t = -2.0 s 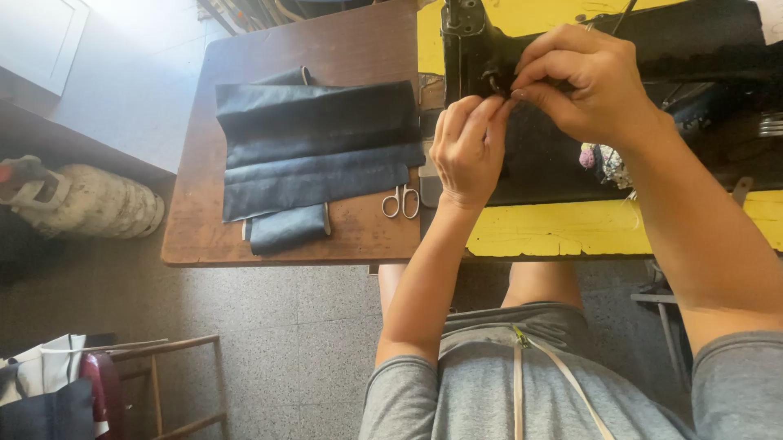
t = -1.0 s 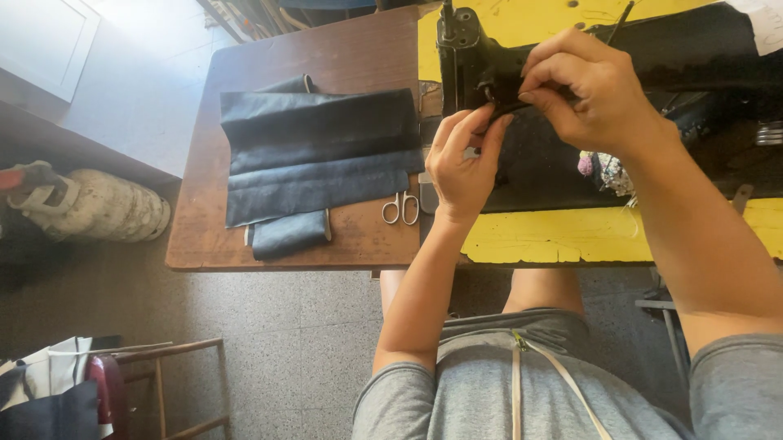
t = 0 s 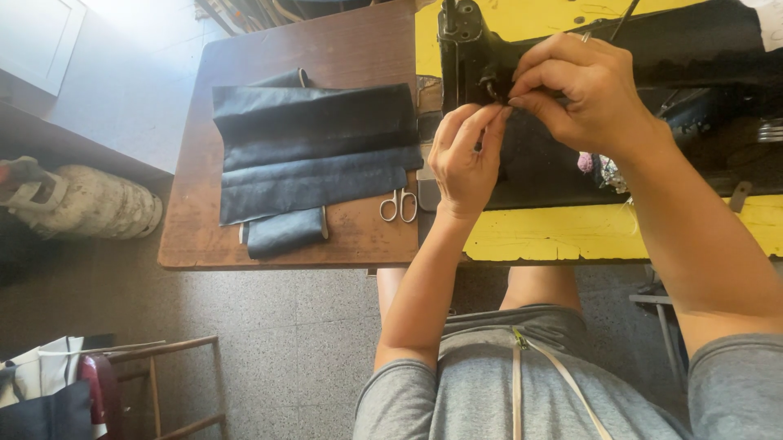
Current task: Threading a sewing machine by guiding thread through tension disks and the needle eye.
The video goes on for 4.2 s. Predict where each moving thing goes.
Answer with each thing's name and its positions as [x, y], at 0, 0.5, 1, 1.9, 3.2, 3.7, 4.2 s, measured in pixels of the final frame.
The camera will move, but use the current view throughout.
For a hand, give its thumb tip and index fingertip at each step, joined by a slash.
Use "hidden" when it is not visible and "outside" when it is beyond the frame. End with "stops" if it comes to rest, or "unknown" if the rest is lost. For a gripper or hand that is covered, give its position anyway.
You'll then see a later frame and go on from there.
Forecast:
thin dark sewing thread: [507, 104] [505, 104] [507, 104] [550, 263] [413, 207] [394, 218] [388, 222]
green thread snips on a cord: [519, 339] [519, 339] [519, 339] [519, 339] [478, 211] [456, 209] [481, 225]
left hand: [500, 111]/[496, 108] [507, 108]/[496, 104] [501, 112]/[501, 115] [544, 262]/[552, 255] [409, 220]/[404, 209] [398, 231]/[393, 228] [385, 235]/[385, 227]
right hand: [508, 87]/[517, 92] [505, 90]/[516, 93] [508, 91]/[514, 93] [563, 260]/[558, 260] [454, 235]/[461, 212] [424, 239]/[432, 219] [454, 261]/[457, 252]

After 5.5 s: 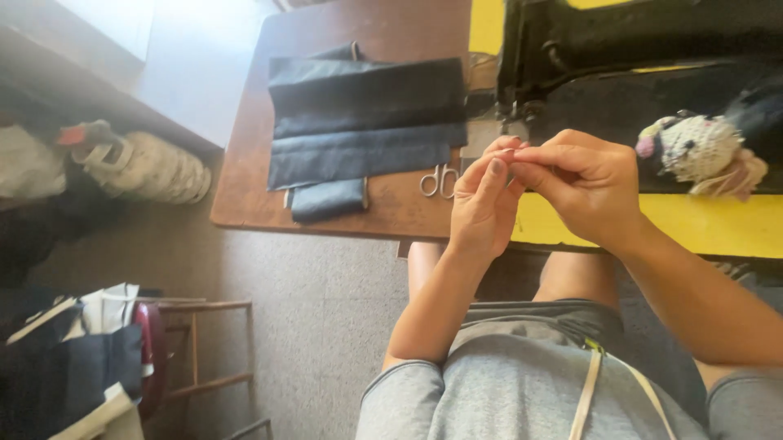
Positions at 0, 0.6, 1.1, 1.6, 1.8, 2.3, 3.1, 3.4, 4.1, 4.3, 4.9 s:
thin dark sewing thread: [513, 153] [574, 75] [577, 86] [572, 93] [570, 91] [569, 78] [563, 80] [561, 80] [565, 79] [569, 76] [561, 82]
left hand: [497, 165]/[508, 152] [529, 98]/[563, 13] [557, 124]/[551, 98] [563, 98]/[565, 102] [552, 104]/[553, 102] [559, 94]/[548, 86] [553, 96]/[543, 85] [557, 97]/[545, 83] [558, 94]/[547, 85] [556, 94]/[536, 79] [553, 100]/[534, 81]
right hand: [513, 165]/[517, 159] [585, 69]/[583, 67] [589, 87]/[585, 79] [592, 95]/[582, 83] [589, 79]/[587, 76] [588, 66]/[584, 60] [579, 70]/[575, 66] [577, 70]/[575, 70] [585, 68]/[582, 64] [590, 61]/[592, 57] [577, 71]/[575, 69]

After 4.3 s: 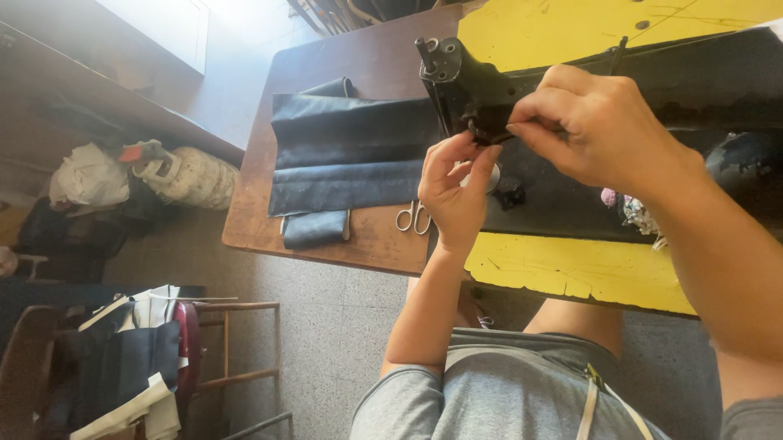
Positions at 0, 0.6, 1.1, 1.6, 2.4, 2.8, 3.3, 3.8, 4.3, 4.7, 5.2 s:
thin dark sewing thread: [499, 136] [495, 140] [497, 143] [493, 143] [497, 141] [497, 140] [521, 138] [516, 147] [500, 165] [496, 157] [488, 154]
left hand: [492, 150]/[470, 137] [491, 155]/[468, 138] [491, 157]/[471, 143] [491, 158]/[473, 142] [489, 148]/[484, 144] [493, 154]/[472, 144] [520, 166]/[486, 138] [512, 172]/[490, 144] [492, 180]/[495, 172] [484, 175]/[469, 162] [494, 168]/[470, 153]
right hand: [515, 123]/[518, 119] [509, 130]/[507, 127] [514, 137]/[515, 132] [509, 133]/[509, 132] [506, 135]/[504, 127] [510, 129]/[509, 124] [541, 125]/[537, 120] [551, 131]/[538, 137] [526, 141]/[513, 158] [531, 129]/[517, 139] [517, 131]/[510, 143]

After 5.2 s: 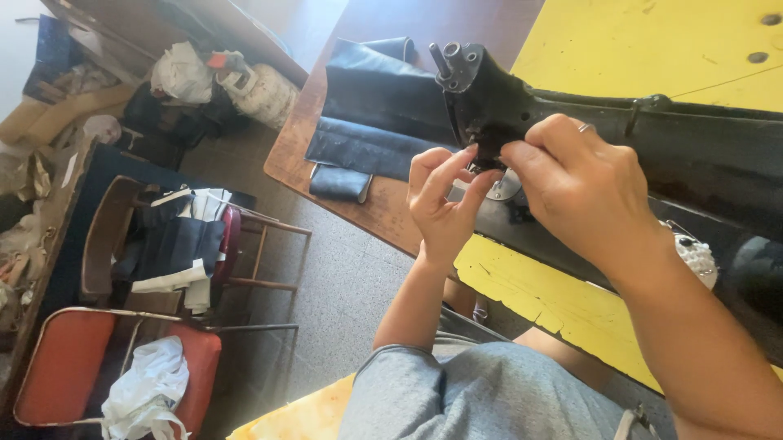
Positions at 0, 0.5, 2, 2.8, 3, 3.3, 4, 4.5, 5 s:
left hand: [498, 173]/[472, 154] [490, 162]/[489, 157] [494, 168]/[481, 157] [496, 168]/[482, 154] [495, 169]/[484, 155] [495, 170]/[479, 152] [491, 161]/[482, 151] [491, 161]/[484, 155] [493, 169]/[475, 160]

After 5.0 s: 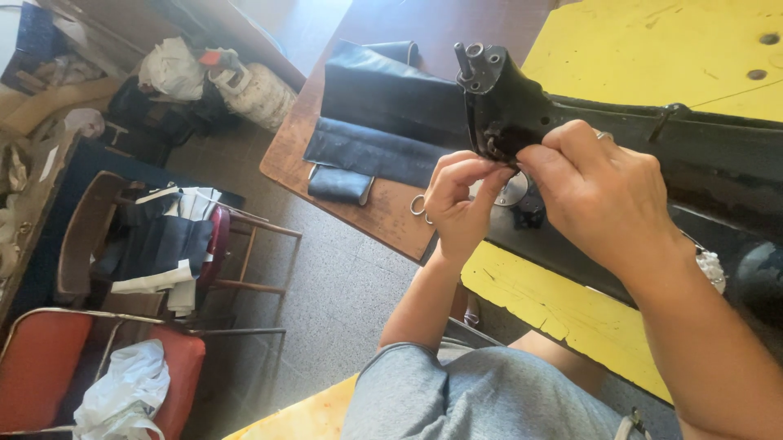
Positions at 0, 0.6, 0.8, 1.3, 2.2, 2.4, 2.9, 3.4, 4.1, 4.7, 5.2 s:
left hand: [507, 174]/[490, 164] [496, 171]/[500, 166] [492, 168]/[498, 165] [506, 168]/[499, 160] [512, 171]/[497, 151] [510, 169]/[496, 151] [512, 169]/[496, 155] [511, 169]/[498, 154] [509, 169]/[498, 154] [510, 171]/[498, 157] [511, 168]/[499, 151]
right hand: [536, 150]/[529, 154] [539, 156]/[526, 164] [541, 150]/[533, 161] [554, 146]/[534, 156] [553, 145]/[530, 153] [554, 144]/[533, 157] [541, 145]/[533, 157] [550, 145]/[528, 158] [534, 156]/[538, 158] [532, 151]/[534, 157] [542, 155]/[539, 153]

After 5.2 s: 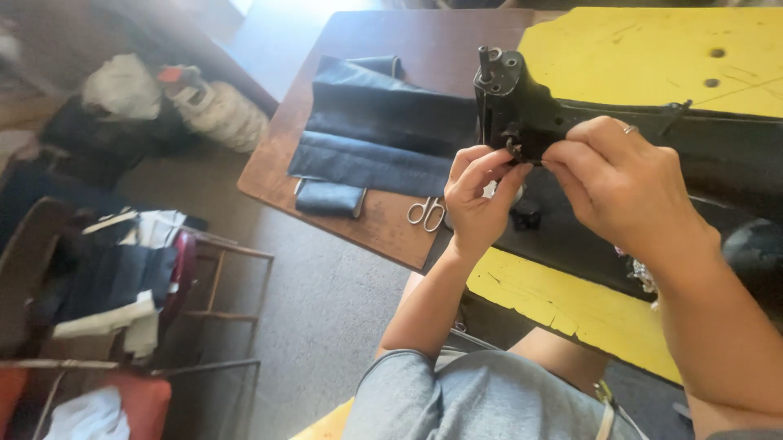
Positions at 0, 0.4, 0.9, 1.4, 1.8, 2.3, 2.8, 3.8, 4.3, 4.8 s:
thin dark sewing thread: [533, 161] [531, 170] [531, 185] [543, 174] [529, 159] [527, 162] [538, 157] stops
left hand: [522, 168]/[511, 152] [514, 184]/[501, 166] [523, 190]/[535, 190] [528, 180]/[539, 176] [501, 179]/[494, 169] [506, 181]/[497, 168] [522, 168]/[517, 158] [539, 159]/[531, 154] [520, 162]/[523, 163] [516, 158]/[517, 163]
right hand: [555, 153]/[553, 150] [553, 160]/[553, 158] [549, 187]/[535, 179] [552, 166]/[550, 162] [554, 142]/[558, 141] [554, 145]/[555, 145] [556, 142]/[557, 139] [546, 142]/[546, 142] [552, 151]/[548, 147] [552, 138]/[559, 136]

